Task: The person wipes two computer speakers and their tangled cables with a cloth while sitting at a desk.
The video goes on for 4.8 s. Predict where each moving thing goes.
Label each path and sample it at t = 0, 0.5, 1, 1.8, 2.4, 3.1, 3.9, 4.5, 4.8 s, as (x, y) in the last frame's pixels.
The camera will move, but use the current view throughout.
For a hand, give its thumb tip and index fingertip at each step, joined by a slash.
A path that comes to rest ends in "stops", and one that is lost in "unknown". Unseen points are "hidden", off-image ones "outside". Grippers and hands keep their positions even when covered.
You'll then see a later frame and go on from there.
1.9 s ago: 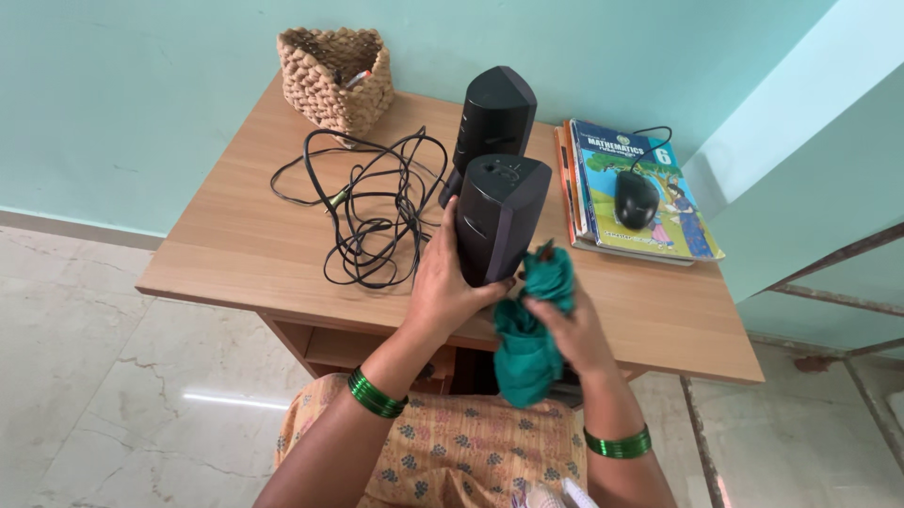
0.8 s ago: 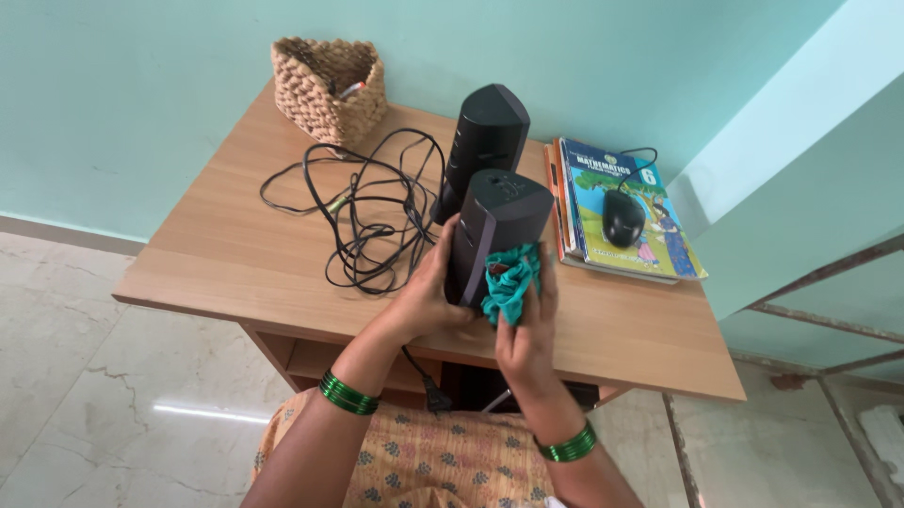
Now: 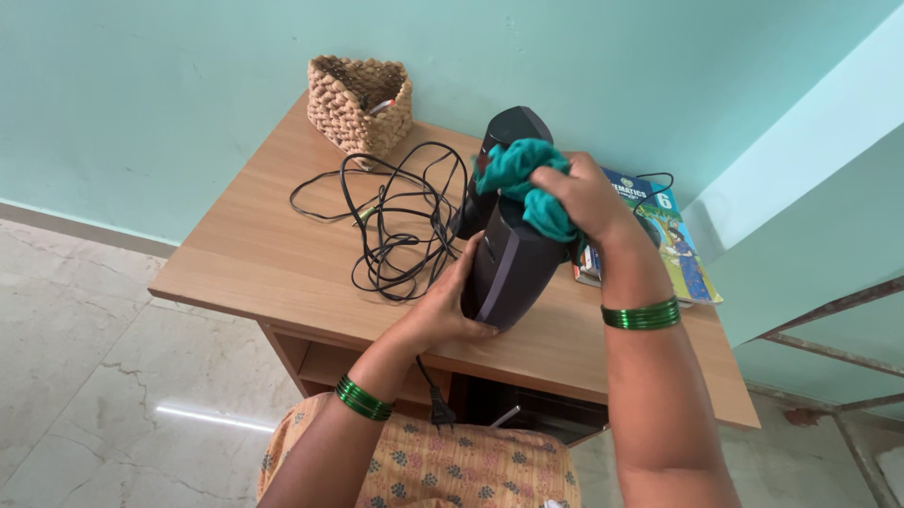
black computer speaker: (517, 265) (517, 259) (519, 256) (519, 256) (520, 246) (524, 245) (532, 235) (535, 232) (510, 269)
teal cloth: (528, 181) (546, 302) (549, 307) (534, 332) (544, 276) (531, 323) (495, 288) (504, 289) (532, 233)
left hand: (493, 336)/(480, 229) (493, 337)/(478, 228) (494, 335)/(478, 227) (497, 337)/(476, 230) (508, 344)/(472, 234) (497, 319)/(462, 239) (467, 298)/(464, 264) (459, 303)/(462, 288) (499, 328)/(463, 285)
right hand: (528, 182)/(514, 190) (554, 261)/(537, 252) (562, 274)/(551, 253) (544, 316)/(535, 306) (532, 291)/(568, 247) (528, 316)/(544, 288) (507, 317)/(477, 290) (503, 321)/(476, 290) (541, 263)/(517, 218)

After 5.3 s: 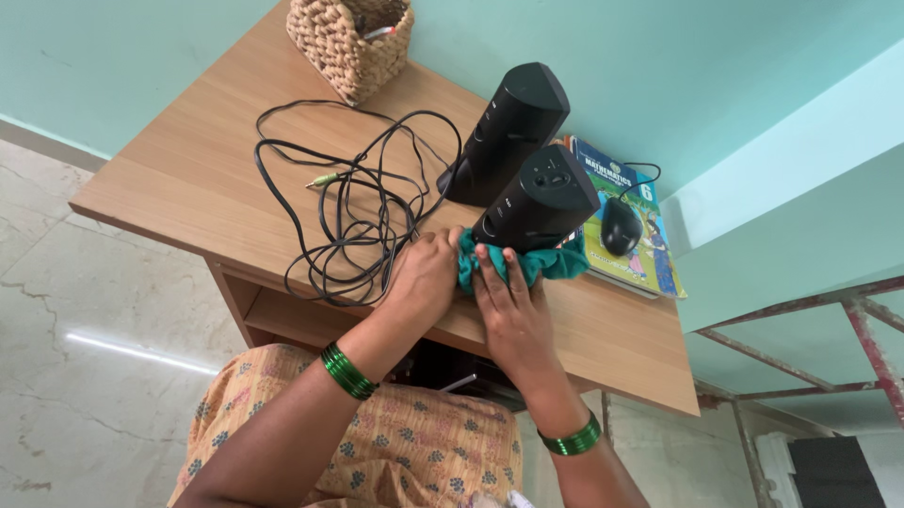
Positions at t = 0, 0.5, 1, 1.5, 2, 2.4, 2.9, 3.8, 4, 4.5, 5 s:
teal cloth: (520, 265) (517, 250) (525, 263) (526, 273) (524, 247) (505, 286) (497, 265) (471, 231) (474, 240) (525, 310) (484, 252)
left hand: (449, 264)/(452, 242) (470, 297)/(451, 242) (453, 274)/(451, 234) (443, 276)/(466, 214) (467, 292)/(464, 215) (443, 285)/(464, 215) (465, 286)/(463, 215) (456, 257)/(461, 248) (472, 280)/(459, 248) (473, 292)/(466, 217) (463, 281)/(467, 216)
right hand: (488, 296)/(474, 263) (527, 266)/(531, 232) (468, 284)/(472, 258) (486, 303)/(472, 284) (548, 248)/(551, 233) (500, 310)/(486, 290) (528, 275)/(534, 246) (493, 260)/(501, 222) (501, 279)/(500, 231) (529, 305)/(535, 274) (496, 264)/(488, 233)

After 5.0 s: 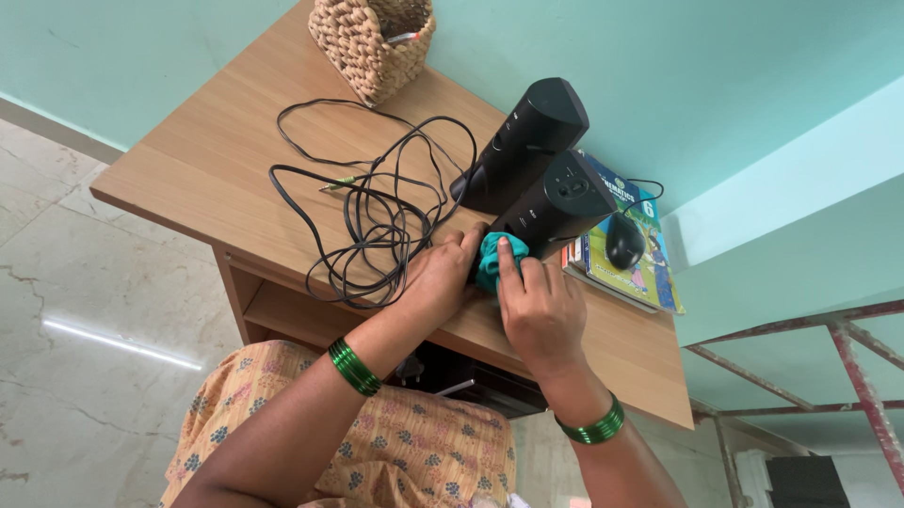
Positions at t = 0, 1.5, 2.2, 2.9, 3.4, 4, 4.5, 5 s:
black computer speaker: (554, 209) (549, 213) (545, 227) (526, 223) (550, 216) (544, 215) stops
teal cloth: (497, 258) (492, 289) (570, 313) (564, 314) (566, 309) (570, 304) (580, 288) (545, 282)
left hand: (471, 286)/(479, 222) (471, 289)/(477, 222) (477, 298)/(481, 228) (457, 276)/(484, 216) (550, 297)/(513, 193) (530, 285)/(498, 179) (526, 292)/(493, 191) (514, 284)/(489, 195)
right hand: (508, 271)/(503, 240) (515, 300)/(498, 252) (523, 338)/(545, 280) (555, 325)/(569, 330) (532, 315)/(564, 295) (572, 314)/(582, 292) (563, 301)/(595, 274) (536, 279)/(584, 254)

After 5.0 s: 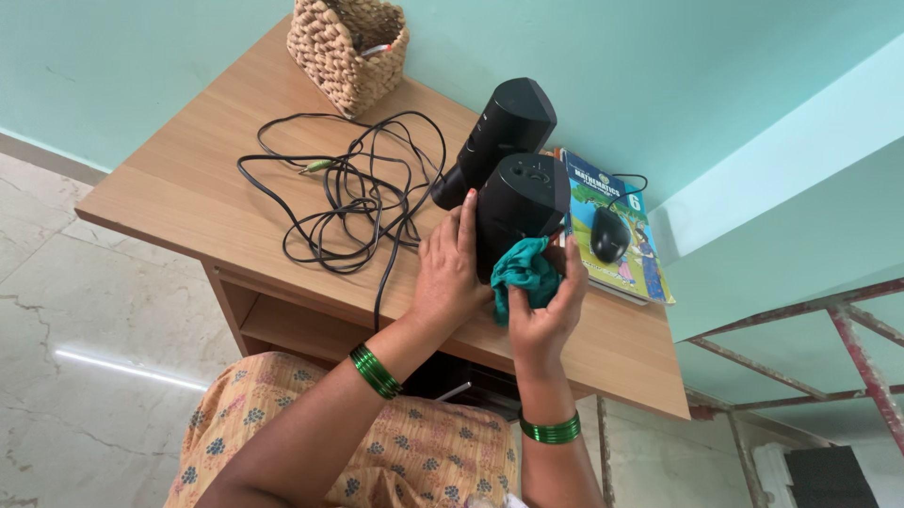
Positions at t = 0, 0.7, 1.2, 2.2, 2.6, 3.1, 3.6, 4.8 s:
black computer speaker: (518, 209) (518, 208) (519, 206) (525, 204) (534, 215) (519, 219) (511, 216) (496, 207)
teal cloth: (523, 275) (507, 274) (497, 260) (483, 255) (509, 276) (521, 312) (554, 217) (570, 222)
left hand: (497, 281)/(464, 193) (509, 281)/(465, 191) (505, 277)/(468, 193) (483, 248)/(467, 190) (506, 275)/(481, 197) (510, 291)/(472, 193) (499, 289)/(472, 184) (479, 272)/(456, 173)
right hand: (514, 272)/(559, 244) (518, 288)/(523, 242) (512, 283)/(516, 234) (478, 286)/(494, 231) (504, 311)/(530, 251) (521, 316)/(531, 300) (540, 238)/(575, 182) (562, 221)/(587, 202)

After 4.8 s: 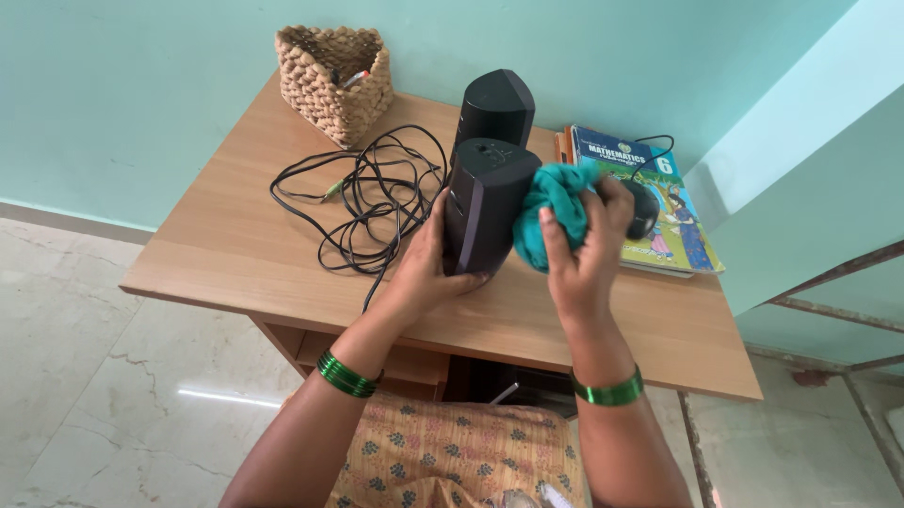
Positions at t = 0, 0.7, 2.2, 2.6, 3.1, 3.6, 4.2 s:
black computer speaker: (486, 206) (485, 211) (384, 212) stops
teal cloth: (554, 209) (492, 292) (450, 282) (445, 301) (441, 302) stops
left hand: (483, 276)/(438, 182) (467, 284)/(449, 193) (384, 228)/(403, 226) stops
right hand: (544, 210)/(568, 183) (484, 307)/(505, 276) (445, 289)/(452, 258) (457, 309)/(457, 282) (446, 313)/(455, 272) (453, 303)/(457, 280) (452, 308)/(456, 277)

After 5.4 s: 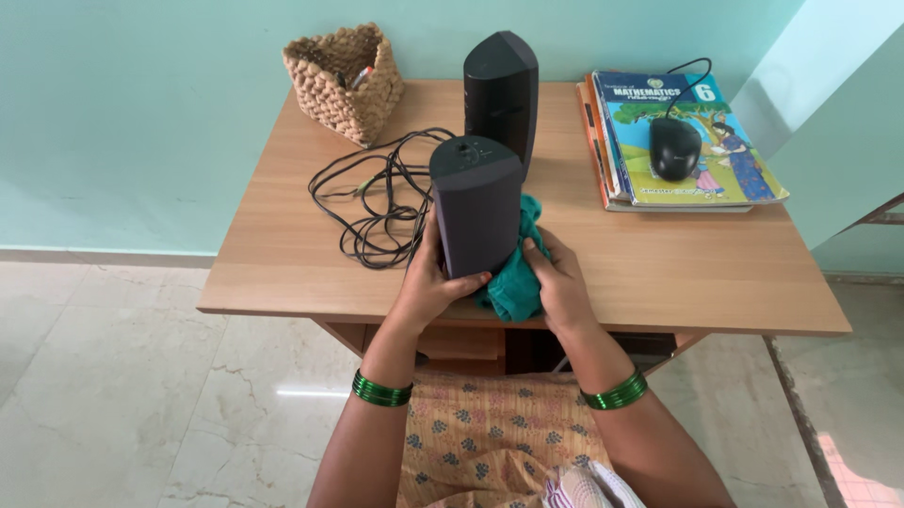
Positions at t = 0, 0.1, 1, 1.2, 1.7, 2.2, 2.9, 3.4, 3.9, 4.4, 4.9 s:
black computer speaker: (477, 209) (482, 208) (491, 209) (492, 216) (481, 227) (490, 215) (514, 215) (514, 205) (514, 187) (514, 193) (516, 199)
teal cloth: (518, 271) (524, 257) (528, 292) (570, 195) (520, 201) (575, 212) (577, 292) (596, 214) (520, 248) (530, 212) (547, 266)
left hand: (491, 279)/(444, 195) (490, 280)/(445, 194) (500, 283)/(447, 194) (500, 285)/(448, 197) (499, 288)/(452, 201) (502, 292)/(446, 204) (503, 277)/(464, 201) (507, 281)/(467, 226) stops
right hand: (529, 239)/(510, 226) (537, 219)/(521, 198) (531, 235)/(513, 235) (582, 160)/(564, 150) (474, 160)/(469, 142) (554, 156)/(565, 152) (576, 302)/(550, 254) (596, 236)/(624, 177) (493, 287)/(468, 264) (526, 250)/(502, 239) (554, 265)/(568, 217)

